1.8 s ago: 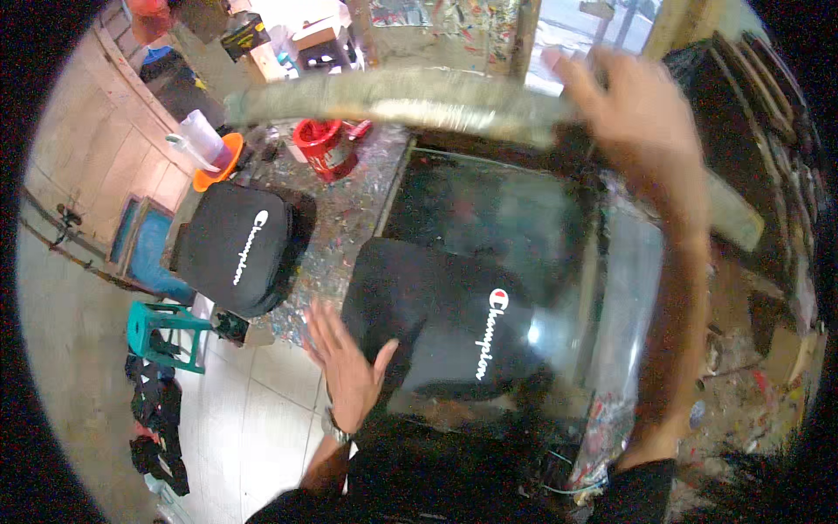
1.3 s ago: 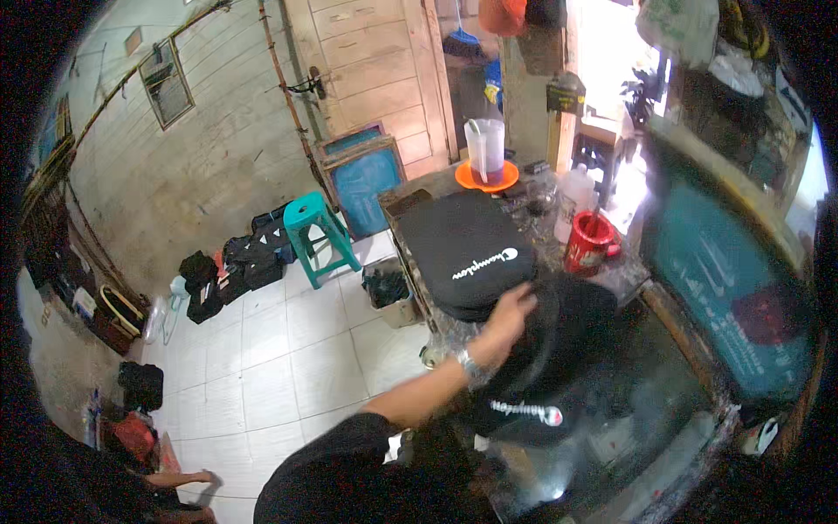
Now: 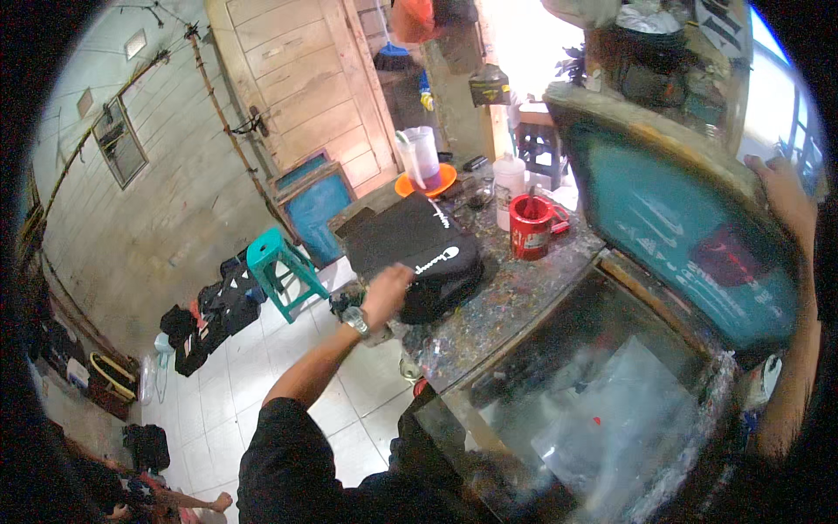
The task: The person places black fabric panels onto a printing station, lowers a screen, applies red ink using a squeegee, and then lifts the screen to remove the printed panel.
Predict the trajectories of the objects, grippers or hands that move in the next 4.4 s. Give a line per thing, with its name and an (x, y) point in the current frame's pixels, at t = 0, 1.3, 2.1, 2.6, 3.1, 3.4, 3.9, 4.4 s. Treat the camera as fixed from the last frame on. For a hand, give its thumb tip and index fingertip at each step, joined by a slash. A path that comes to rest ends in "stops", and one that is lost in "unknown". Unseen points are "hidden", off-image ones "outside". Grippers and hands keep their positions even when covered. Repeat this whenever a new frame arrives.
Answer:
wooden screen printing frame with blue mesh: (681, 223) (670, 249) (685, 276) (688, 273) (691, 270) (699, 266) (597, 361) (582, 354)
clear plastic alignment sheet: (615, 426) (615, 426) (615, 426) (615, 426) (615, 426) (668, 454) (690, 475) (690, 475)
black fabric panel with Champion logo: (432, 272) (570, 400) (553, 398) (542, 397) (554, 400) (508, 417) stops
left hand: (405, 285)/(411, 269) (511, 447)/(538, 411) unknown

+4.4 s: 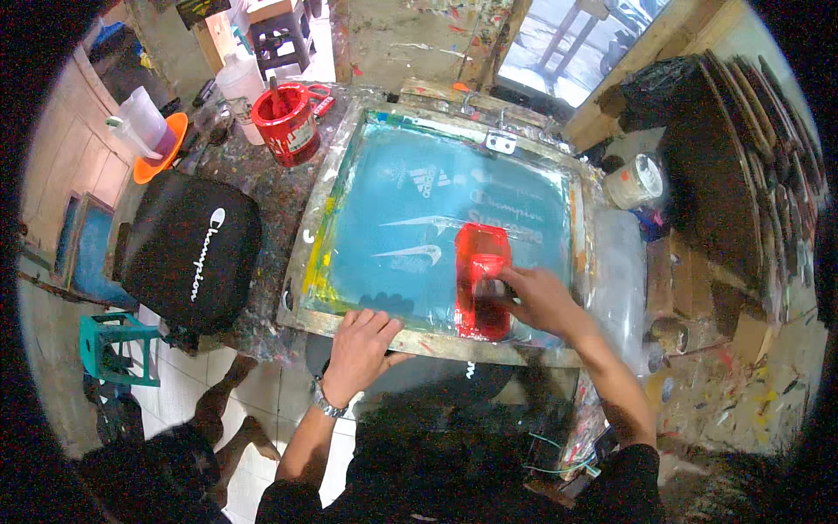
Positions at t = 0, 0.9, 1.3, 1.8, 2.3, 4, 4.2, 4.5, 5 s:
wooden screen printing frame with blue mesh: (443, 236) (460, 237) (468, 236) (495, 219) (550, 89) hidden (535, 90) (552, 53) (478, 232)
small squeegee: (491, 287) (493, 248) (486, 318) (576, 248) hidden hidden hidden hidden (504, 296)
clear plastic alignment sheet: (615, 288) (615, 288) (615, 288) (615, 288) (615, 288) (615, 288) (615, 288) (556, 259) (625, 301)
black fabric panel with Champion logo: (412, 373) (412, 373) (412, 373) (412, 373) (430, 311) (181, 245) stops
black fabric panel with Champion logo: (192, 252) (192, 252) (192, 252) (192, 252) (192, 252) (417, 320) (422, 320) (428, 379) (428, 379)
left hand: (406, 355)/(397, 324) (403, 354)/(398, 323) (407, 352)/(399, 321) (422, 298)/(399, 250) (364, 366)/(340, 336) (430, 395)/(408, 351) (436, 395)/(409, 349) (561, 362)/(570, 326) (401, 340)/(395, 312)
right hand: (505, 305)/(499, 279) (501, 257)/(501, 239) (493, 334)/(488, 310) (548, 252)/(577, 254) outside/(648, 30) unknown

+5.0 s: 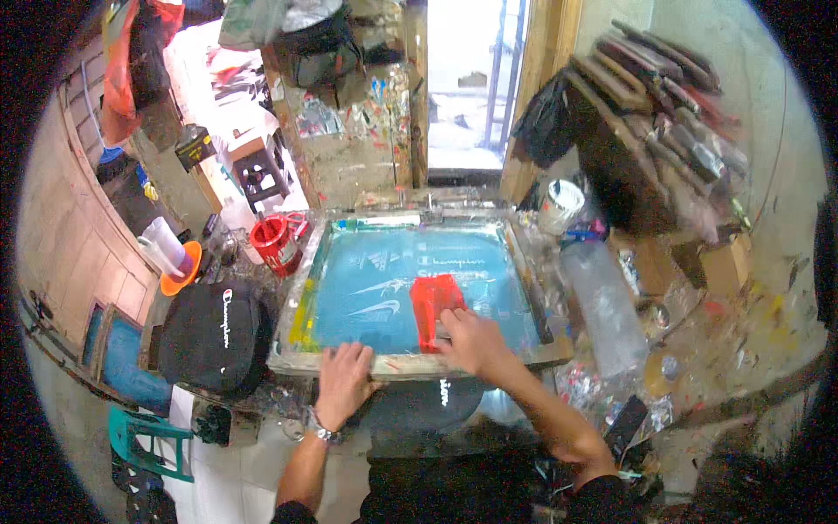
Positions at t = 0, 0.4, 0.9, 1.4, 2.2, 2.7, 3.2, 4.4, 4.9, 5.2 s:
wooden screen printing frame with blue mesh: (416, 291) (421, 302) (412, 304) (414, 307) (397, 252) (424, 169) (406, 158) (408, 180) (413, 179) (416, 179)
small squeegee: (446, 330) (450, 317) (447, 339) (452, 339) (453, 222) hidden hidden hidden hidden hidden
black fabric panel with Champion logo: (412, 403) (412, 403) (412, 403) (412, 403) (412, 403) (410, 367) (395, 369) (217, 349) stops
black fabric panel with Champion logo: hidden hidden hidden hidden (220, 342) (220, 342) (220, 342) (400, 384) stops
left hand: (382, 381)/(370, 356) (406, 400)/(388, 378) (399, 406)/(386, 383) (400, 405)/(387, 381) (473, 372)/(477, 355) (378, 399)/(332, 386) (374, 375)/(347, 359) (405, 428)/(380, 392) (449, 443)/(419, 409) (449, 444)/(418, 411)
right hand: (436, 340)/(448, 323) (453, 326)/(453, 317) (460, 342)/(449, 328) (463, 345)/(457, 335) (435, 221)/(464, 222) (432, 108)/(468, 127) (434, 95)/(461, 103) (424, 69)/(453, 70) unknown

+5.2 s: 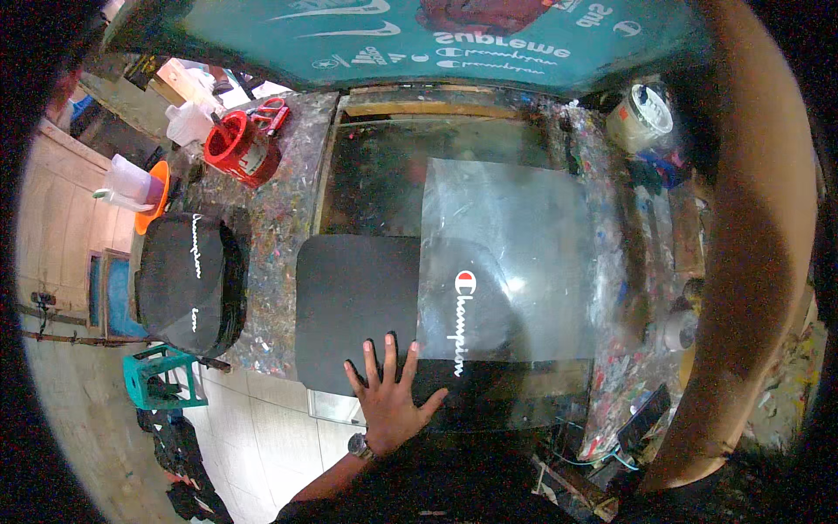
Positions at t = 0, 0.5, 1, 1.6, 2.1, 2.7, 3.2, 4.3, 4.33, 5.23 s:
wooden screen printing frame with blue mesh: (426, 14) (437, 11) (429, 222) (414, 214) (415, 225) (423, 221) (410, 233) outside outside outside
small squeegee: hidden hidden (476, 295) (466, 286) (476, 267) (461, 275) (454, 315) hidden hidden hidden
clear plastic alignment sheet: (504, 259) (580, 258) (613, 261) stops
black fabric panel with Champion logo: (397, 314) (393, 378) (393, 378) (393, 378) (393, 378) (393, 378) (393, 378) (399, 295) (396, 294) (179, 247)
left hand: (445, 391)/(412, 346) (548, 345)/(554, 293) (378, 346)/(366, 321) (388, 355)/(377, 332) (383, 359)/(377, 332) (385, 359)/(377, 328) (374, 354)/(351, 311) (360, 340)/(320, 332) (352, 343)/(314, 337) (129, 283)/(130, 266)

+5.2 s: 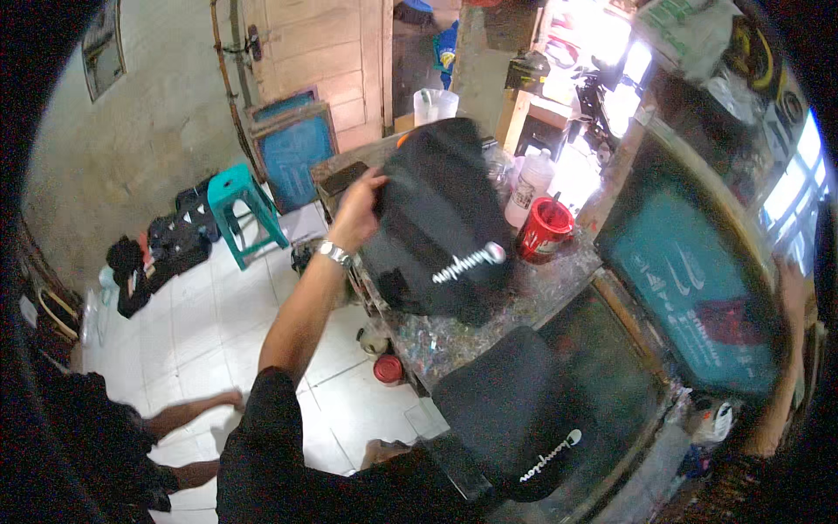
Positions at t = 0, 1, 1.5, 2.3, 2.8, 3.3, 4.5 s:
wooden screen printing frame with blue mesh: (694, 269) hidden hidden (704, 305) (585, 384) (582, 374) (584, 374)
small squeegee: hidden hidden hidden hidden hidden (577, 408) (555, 438)
clear plastic alignment sheet: (648, 478) (648, 478) (648, 478) (656, 442) (645, 489) stops
black fabric panel with Champion logo: (439, 216) (397, 224) stops
black fabric panel with Champion logo: (513, 410) (503, 409) (503, 409) (482, 443) stops
left hand: (384, 176)/(391, 167) (482, 479)/(496, 445) (480, 480)/(496, 444) (591, 427)/(600, 413) (477, 394)/(497, 361) (492, 431)/(499, 402) (490, 430)/(497, 403)

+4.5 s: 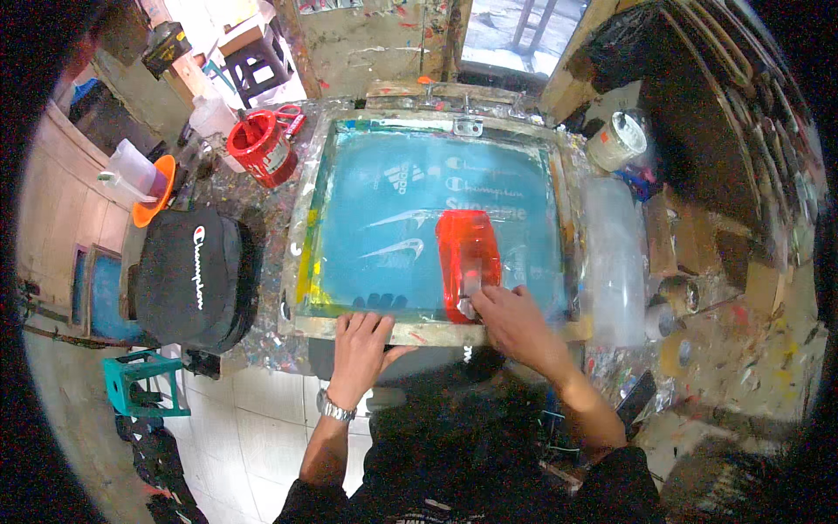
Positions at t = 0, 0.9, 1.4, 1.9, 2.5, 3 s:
wooden screen printing frame with blue mesh: (439, 225) (448, 141) (452, 75) (454, 42) (457, 26) (452, 31)
black fabric panel with Champion logo: (412, 364) (412, 364) (412, 364) (402, 310) (387, 315) (289, 276)
left hand: (409, 348)/(389, 322) (511, 306)/(499, 272) (453, 379)/(424, 351) (341, 361)/(306, 349) (325, 348)/(307, 340) (190, 251)/(184, 216)
right hand: (490, 315)/(477, 300) (530, 94)/(556, 76) unknown

